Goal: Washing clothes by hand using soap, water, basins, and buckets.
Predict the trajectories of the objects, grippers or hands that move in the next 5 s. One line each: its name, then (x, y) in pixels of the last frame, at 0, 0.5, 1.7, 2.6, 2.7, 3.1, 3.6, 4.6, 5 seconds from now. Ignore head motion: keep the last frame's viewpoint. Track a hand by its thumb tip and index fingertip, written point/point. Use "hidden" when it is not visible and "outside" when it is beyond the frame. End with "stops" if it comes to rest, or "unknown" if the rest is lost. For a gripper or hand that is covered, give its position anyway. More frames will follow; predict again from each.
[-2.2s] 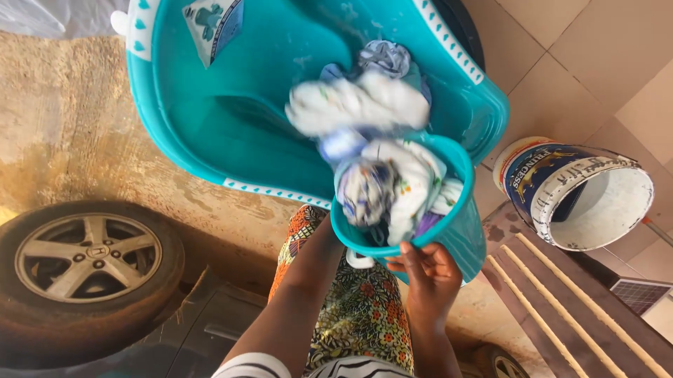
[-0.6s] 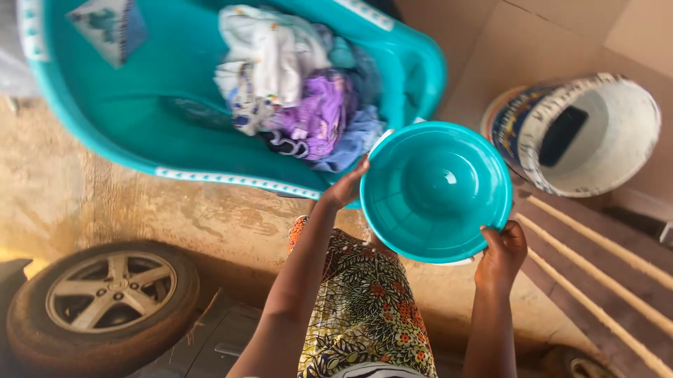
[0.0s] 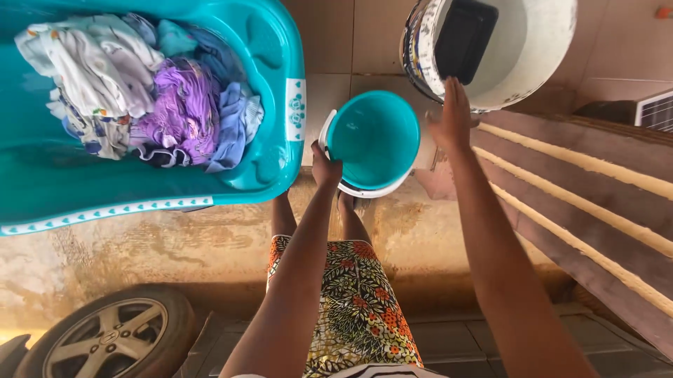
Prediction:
small teal bucket: (372, 142) (351, 158) (401, 166) stops
black rectangular plastic container: (464, 40) (464, 40) (465, 46) (471, 101) (473, 107) (354, 112) (203, 115) (445, 98) (460, 116)
white and navy paint bucket: (492, 47) (499, 37) (473, 148) stops
left hand: (336, 159)/(320, 143) (314, 186)/(300, 180) (311, 173)/(296, 166) (391, 193)/(391, 185) (389, 162)/(392, 154) (313, 97)/(326, 91) (248, 116)/(251, 101) (353, 186)/(337, 141) (356, 195)/(346, 147)
right hand: (429, 113)/(448, 79) (448, 79)/(444, 63) (466, 62)/(481, 49) (493, 93)/(484, 84) (493, 99)/(484, 88) (379, 108)/(375, 93) (240, 141)/(232, 104) (457, 96)/(464, 94) (475, 119)/(460, 115)

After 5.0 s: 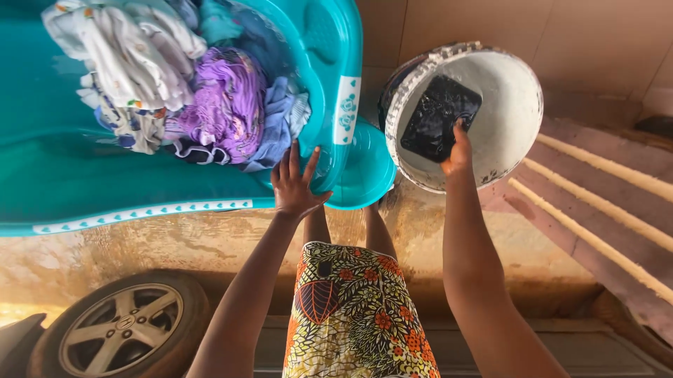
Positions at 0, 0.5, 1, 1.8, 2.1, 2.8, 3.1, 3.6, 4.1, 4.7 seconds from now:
black rectangular plastic container: (441, 118) (403, 178) (248, 162) (395, 139) (432, 125) (441, 108) (421, 115) (451, 154) (348, 165) (121, 206)
bundle of white and purple clothes: (179, 86) (179, 86) (179, 86) (133, 146) (145, 133) (143, 133) (153, 140) (174, 140) (192, 151) (192, 151)
left hand: (330, 195)/(317, 148) (323, 190)/(311, 165) (257, 133)/(247, 117) (181, 184)/(166, 169) (199, 163)/(180, 147) (196, 156)/(177, 131) (194, 145)/(177, 124) (220, 152)/(207, 134) (255, 178)/(244, 159) (228, 160)/(235, 156)
right hand: (458, 120)/(444, 115) (425, 172)/(413, 164) (262, 167)/(277, 145) (378, 161)/(425, 156) (467, 137)/(481, 126) (449, 122)/(464, 106) (438, 109)/(442, 95) (469, 146)/(469, 137) (365, 165)/(372, 141) (148, 218)/(144, 199)

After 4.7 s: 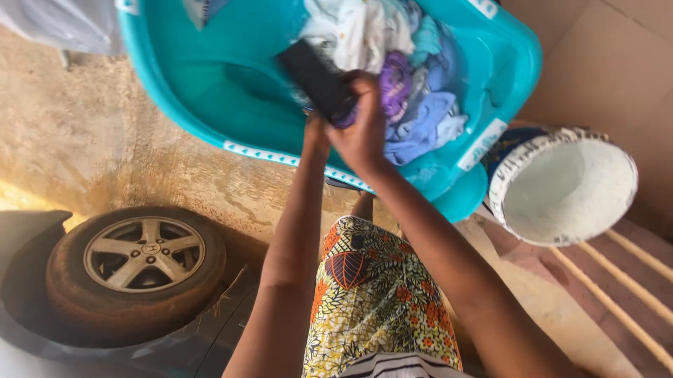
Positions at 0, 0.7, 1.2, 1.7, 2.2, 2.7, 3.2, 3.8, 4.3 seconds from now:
black rectangular plastic container: (318, 82) (549, 176) (483, 157) (504, 161) (495, 172) (390, 121) (396, 113) (518, 148) (473, 150)
left hand: (326, 105)/(332, 104) (412, 188)/(402, 145) (423, 175)/(406, 139) (424, 175)/(408, 138) (420, 159)/(422, 148) (350, 134)/(358, 120) (366, 123)/(376, 107) (477, 158)/(484, 131) (470, 157)/(488, 133)
right hand: (323, 107)/(352, 84) (552, 177)/(568, 180) (515, 152)/(504, 152) (544, 159)/(517, 149) (548, 166)/(517, 153) (401, 123)/(413, 116) (387, 138)/(415, 119) (502, 148)/(528, 153) (505, 145)/(483, 140)

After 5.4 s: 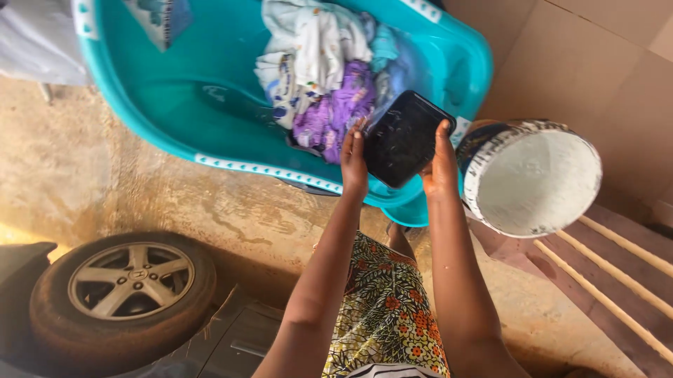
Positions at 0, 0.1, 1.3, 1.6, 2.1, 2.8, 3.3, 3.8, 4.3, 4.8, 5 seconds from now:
black rectangular plastic container: (407, 138) (378, 117) (495, 175) (483, 138) (458, 153) (467, 181) (348, 112) (257, 58) (458, 150) (439, 139) (426, 138)
left hand: (359, 132)/(366, 119) (326, 116)/(327, 100) (451, 175)/(455, 157) (448, 154)/(452, 126) (456, 155)/(464, 130) (439, 185)/(440, 168) (303, 120)/(300, 96) (268, 90)/(281, 74) (396, 147)/(386, 117) (414, 158)/(397, 121) (415, 156)/(398, 119)
right hand: (447, 126)/(427, 121) (404, 100)/(396, 102) (515, 175)/(520, 182) (479, 140)/(508, 142) (503, 151)/(481, 144) (510, 181)/(483, 172) (354, 95)/(357, 85) (229, 80)/(251, 29) (467, 154)/(470, 139) (453, 131)/(470, 125) (451, 132)/(450, 127)

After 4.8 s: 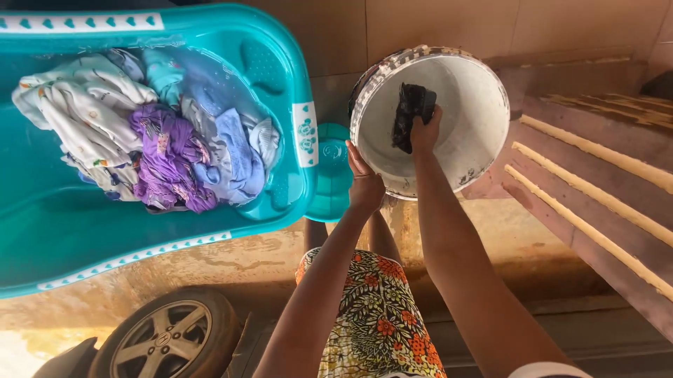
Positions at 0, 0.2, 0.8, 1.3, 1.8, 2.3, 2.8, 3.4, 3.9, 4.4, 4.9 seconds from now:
black rectangular plastic container: (413, 117) (400, 117) (440, 160) (310, 164) (189, 140) (367, 166) (321, 208) stops
teal baby bathtub: (137, 142) (137, 142) (137, 142) (137, 142) (137, 142) (137, 142) (137, 142) (189, 127) (189, 129) (192, 146) (170, 155)
bundle of white and purple clothes: (142, 131) (142, 131) (142, 131) (142, 131) (142, 131) (142, 131) (142, 131) (142, 131) (142, 131) (142, 131) (192, 145)
periwinkle blue garment: (236, 160) (236, 160) (236, 160) (236, 160) (236, 160) (236, 160) (236, 160) (236, 160) (236, 160) (236, 160) (285, 181)
left hand: (378, 174)/(345, 145) (378, 172)/(345, 142) (403, 188)/(382, 153) (288, 212)/(291, 205) (288, 207)/(302, 194) (279, 215)/(294, 201) (186, 227)/(180, 234) (124, 211)/(80, 218) (117, 206)/(75, 216) (110, 208)/(62, 218) (155, 233)/(96, 254)
right hand: (419, 114)/(435, 100) (419, 113)/(417, 105) (464, 144)/(456, 138) (355, 134)/(349, 126) (228, 100)/(234, 68) (416, 129)/(460, 129) (364, 169)/(384, 150) (348, 164)/(358, 161) (363, 171)/(362, 176) (322, 194)/(348, 176) (271, 172)/(269, 156)

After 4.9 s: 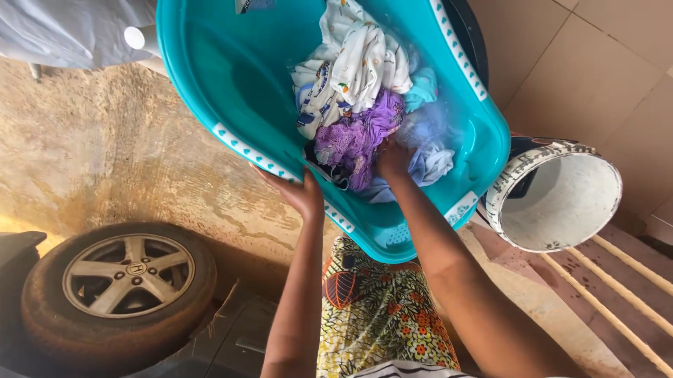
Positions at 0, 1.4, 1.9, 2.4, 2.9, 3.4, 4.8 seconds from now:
teal baby bathtub: (331, 100) (377, 96) (404, 87) (405, 77) (407, 56) stops
bundle of white and purple clothes: (357, 100) (345, 80) (345, 80) (345, 80) (371, 53) (360, 50) (327, 71)
periwinkle blue garment: (405, 168) (286, 140) (286, 140) (286, 140) (286, 140) (286, 140) (320, 106)
left hand: (302, 167)/(248, 164) (271, 51)/(255, 25) unknown
right hand: (379, 155)/(382, 140) (423, 164)/(460, 164) (356, 187)/(389, 200) (354, 127)/(358, 116) (403, 39)/(419, 11) (339, 111)/(341, 70) (313, 165)/(318, 138)

